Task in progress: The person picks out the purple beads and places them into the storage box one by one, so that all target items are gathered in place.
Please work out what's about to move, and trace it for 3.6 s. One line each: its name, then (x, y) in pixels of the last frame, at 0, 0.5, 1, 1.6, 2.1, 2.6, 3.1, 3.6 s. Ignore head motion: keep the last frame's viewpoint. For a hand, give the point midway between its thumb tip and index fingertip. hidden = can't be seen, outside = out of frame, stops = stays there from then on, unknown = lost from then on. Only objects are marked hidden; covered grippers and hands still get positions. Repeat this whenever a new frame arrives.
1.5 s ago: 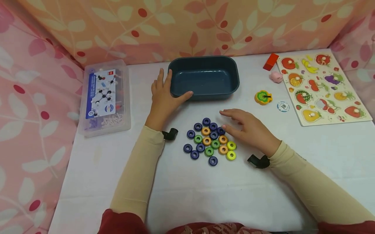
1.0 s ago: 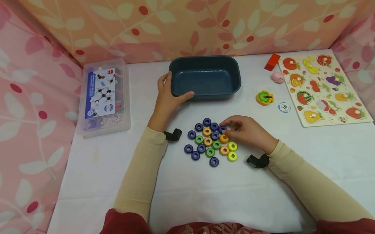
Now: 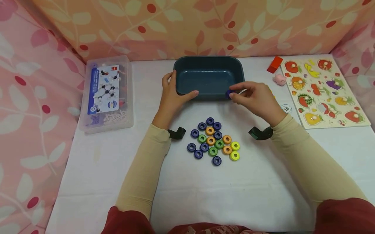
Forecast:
purple ring bead: (229, 94) (213, 73) (213, 72) (214, 75) (214, 75) (214, 75) (214, 75) hidden
purple ring bead: (217, 126) (217, 126) (217, 126) (217, 126) (217, 126) (220, 120) (204, 65) hidden
right hand: (228, 94) (212, 68) (212, 64) (218, 93) (216, 127) (218, 120) (201, 64) (184, 65)

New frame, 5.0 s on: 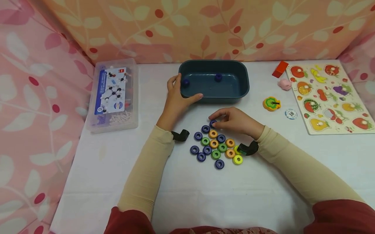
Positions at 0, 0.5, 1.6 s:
purple ring bead: (213, 124) (214, 124) (193, 75)
right hand: (211, 123) (211, 125) (192, 69)

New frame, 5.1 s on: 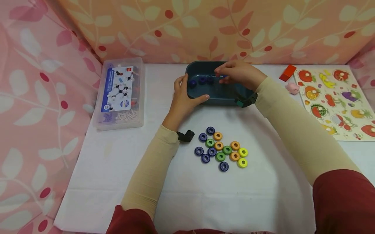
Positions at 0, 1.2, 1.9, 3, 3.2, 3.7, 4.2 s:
purple ring bead: (210, 131) (214, 124) (219, 77) stops
right hand: (215, 71) (212, 125) (219, 72) (215, 126) (220, 154) (220, 173) (221, 178)

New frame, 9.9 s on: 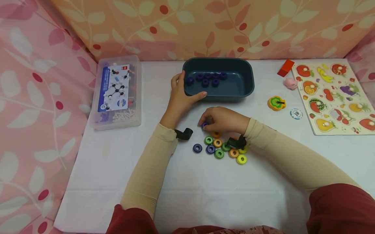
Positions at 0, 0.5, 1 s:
purple ring bead: (204, 125) (224, 82) (226, 79)
right hand: (202, 128) (220, 79) (221, 70)

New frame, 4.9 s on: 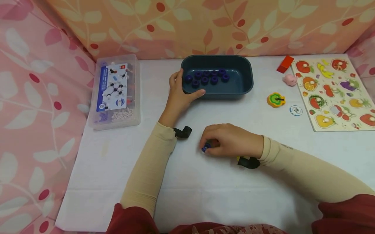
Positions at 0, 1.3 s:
right hand: (204, 150) (216, 69)

